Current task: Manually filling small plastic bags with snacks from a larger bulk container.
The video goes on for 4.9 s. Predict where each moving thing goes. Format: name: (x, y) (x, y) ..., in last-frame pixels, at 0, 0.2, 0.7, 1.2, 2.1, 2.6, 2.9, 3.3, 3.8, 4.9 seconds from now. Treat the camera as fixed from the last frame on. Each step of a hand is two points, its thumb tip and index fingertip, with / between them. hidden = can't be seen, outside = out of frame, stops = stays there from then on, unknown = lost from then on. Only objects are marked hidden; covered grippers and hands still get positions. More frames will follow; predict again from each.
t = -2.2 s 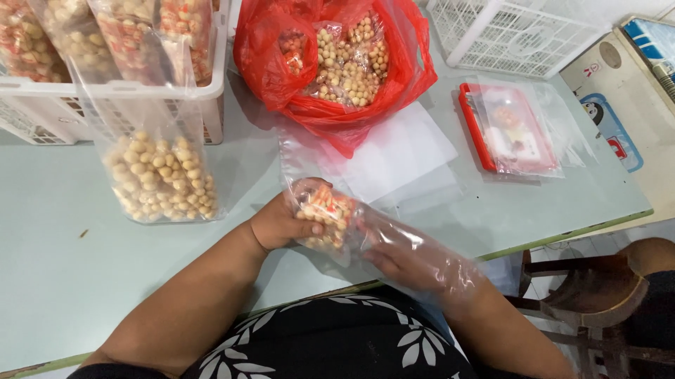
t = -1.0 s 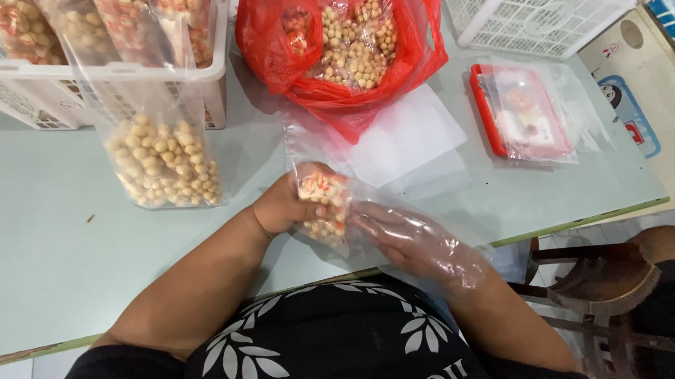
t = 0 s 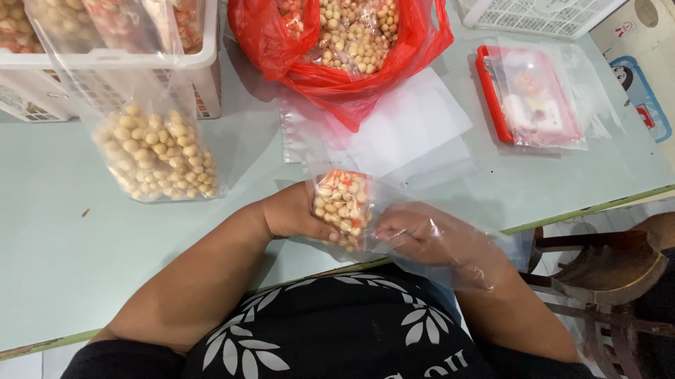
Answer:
large clear plastic bag of snack packets: (388, 226) (387, 224) (387, 224) (385, 226) (344, 123) (352, 101) (350, 97) (325, 143) (331, 144) (339, 131)
left hand: (340, 250)/(362, 200) (335, 242)/(354, 197) (338, 239)/(357, 195) (339, 244)/(355, 197) (290, 155)/(298, 132) (295, 177)/(294, 126) (299, 175)/(280, 119) (322, 194)/(313, 143) (329, 194)/(320, 151) (312, 186)/(308, 150)
right hand: (379, 240)/(374, 235) (368, 238)/(350, 229) (364, 244)/(360, 238) (355, 252)/(347, 249) (502, 150)/(493, 148) (336, 181)/(341, 132) (357, 165)/(366, 126) (358, 204)/(347, 135) (355, 194)/(343, 146) (373, 156)/(356, 146)

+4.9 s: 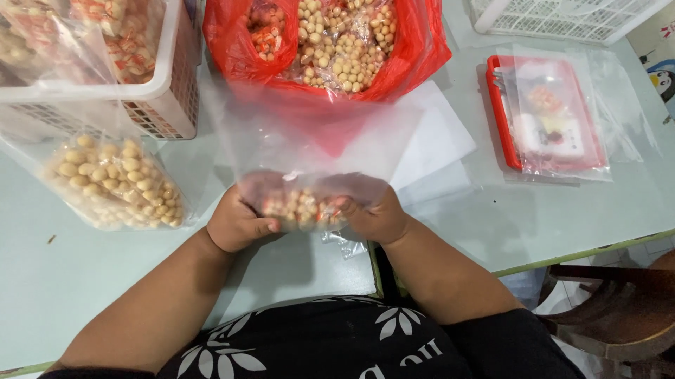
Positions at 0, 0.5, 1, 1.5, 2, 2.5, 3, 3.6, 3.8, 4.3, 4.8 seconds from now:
large clear plastic bag of snack packets: (306, 166) (315, 142) (315, 148) (324, 149) (320, 148) (317, 150) (260, 122) (270, 116) (267, 113) (267, 115) (319, 159)
small orange-printed snack packet: hidden hidden hidden hidden hidden hidden hidden hidden hidden (391, 43) (473, 142)
left hand: (275, 225)/(277, 182) (303, 222)/(310, 168) (238, 189)/(262, 154) (274, 195)/(266, 146) (252, 180)/(261, 146) (231, 200)/(265, 168) (196, 178)/(235, 159) (217, 170)/(246, 150) (215, 170)/(245, 148) (215, 167)/(245, 144) (238, 182)/(272, 165)
right hand: (339, 199)/(323, 185) (354, 222)/(315, 158) (443, 183)/(433, 123) (452, 153)/(421, 134) (438, 174)/(413, 179) (516, 162)/(485, 114) (381, 134)/(387, 115) (388, 32)/(378, 26) (373, 41)/(385, 1) (383, 61)/(392, 26) (464, 165)/(488, 132)

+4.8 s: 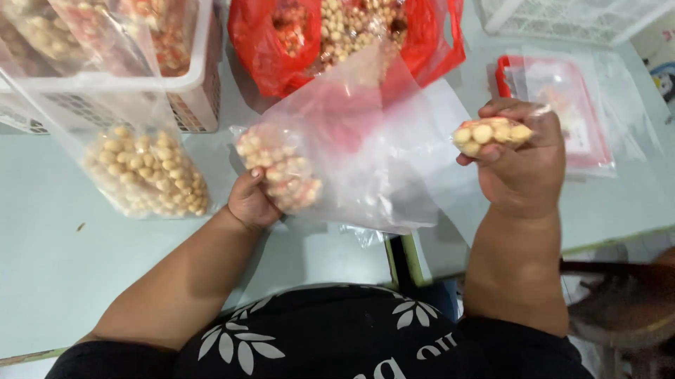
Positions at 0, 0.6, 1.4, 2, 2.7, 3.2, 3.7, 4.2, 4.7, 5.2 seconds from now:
large clear plastic bag of snack packets: (337, 153) (355, 194) (371, 242) (367, 227) (349, 174) (340, 157) (339, 158) (345, 163) (341, 157) (353, 165)
small orange-printed snack packet: (493, 134) (433, 236) (348, 257) (343, 249) (319, 214) (317, 200) (316, 200) (319, 203) (320, 201) (338, 200)
small orange-printed snack packet: hidden hidden hidden hidden hidden hidden hidden (381, 35) (431, 34) (512, 152)
left hand: (262, 173)/(291, 158) (282, 193)/(298, 166) (308, 214)/(310, 175) (299, 206)/(300, 170) (253, 179)/(286, 158) (248, 172)/(281, 150) (247, 170)/(281, 146) (248, 169)/(288, 142) (247, 169)/(288, 139) (267, 181)/(285, 152)
right hand: (483, 155)/(507, 124) (455, 246)/(454, 248) (358, 269)/(366, 260) (375, 272)/(369, 258) (408, 56)/(402, 34) (384, 8)/(388, 42) (373, 48)/(367, 41) (374, 47)/(380, 35) (441, 44)/(440, 40) (517, 165)/(548, 124)

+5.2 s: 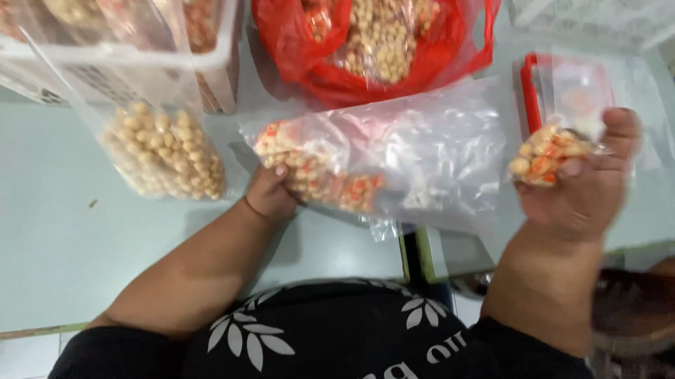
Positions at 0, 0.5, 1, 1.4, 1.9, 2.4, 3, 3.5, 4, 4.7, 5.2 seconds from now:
large clear plastic bag of snack packets: (374, 158) (378, 199) (383, 223) (381, 225) (378, 211) (376, 189) (378, 175) (373, 175) (369, 171) (363, 165) (364, 162)
small orange-printed snack packet: (356, 193) (366, 218) (357, 222) hidden hidden hidden hidden hidden hidden hidden hidden
small orange-printed snack packet: (546, 156) (428, 229) (373, 237) (359, 230) (361, 215) (359, 198) (358, 186) (354, 184) (355, 182) (346, 186) (347, 184)
small orange-printed snack packet: hidden hidden hidden hidden hidden (422, 18) (419, 10) (449, 43) hidden hidden hidden
left hand: (286, 169)/(304, 139) (308, 194)/(315, 160) (320, 205)/(318, 166) (316, 202)/(322, 162) (290, 179)/(305, 148) (279, 168)/(304, 141) (279, 157)/(305, 133) (272, 153)/(299, 130) (271, 149)/(297, 138) (262, 155)/(291, 139) (263, 152)/(294, 142)
right hand: (551, 170)/(589, 129) (461, 250)/(442, 229) (383, 263)/(366, 222) (377, 255)/(357, 231) (410, 251)/(390, 220) (455, 92)/(456, 82) (434, 25)/(428, 16) (459, 56)/(470, 25) (467, 154)/(472, 147) (427, 178)/(428, 151) (453, 154)/(457, 154)

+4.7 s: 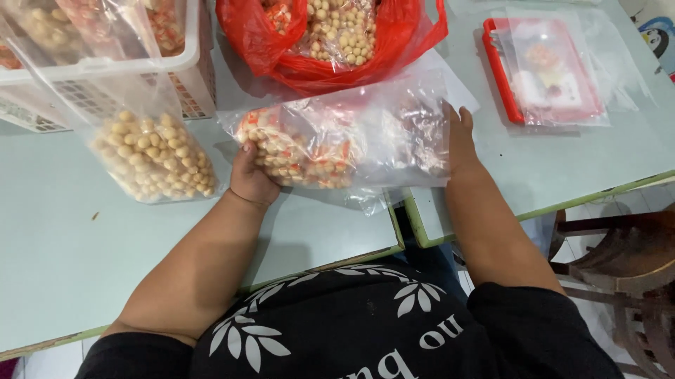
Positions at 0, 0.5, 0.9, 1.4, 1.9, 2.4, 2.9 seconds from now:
large clear plastic bag of snack packets: (343, 139) (344, 135) (348, 144) (356, 171) (360, 180) (349, 165) (361, 185)
small orange-printed snack packet: (330, 161) (331, 159) (338, 166) (338, 184) hidden hidden hidden
small orange-printed snack packet: hidden hidden (505, 133) (383, 182) (354, 183) (332, 160) (337, 172)
left hand: (246, 142)/(272, 125) (246, 138)/(275, 127) (262, 145)/(283, 123) (270, 157)/(290, 128) (281, 161)/(287, 132) (254, 148)/(278, 125) (263, 153)/(288, 129)
right hand: (409, 145)/(405, 121) (432, 122)/(436, 122) (487, 152)/(494, 146) (410, 199)/(387, 157) (374, 198)/(359, 158) (455, 187)/(430, 167) outside

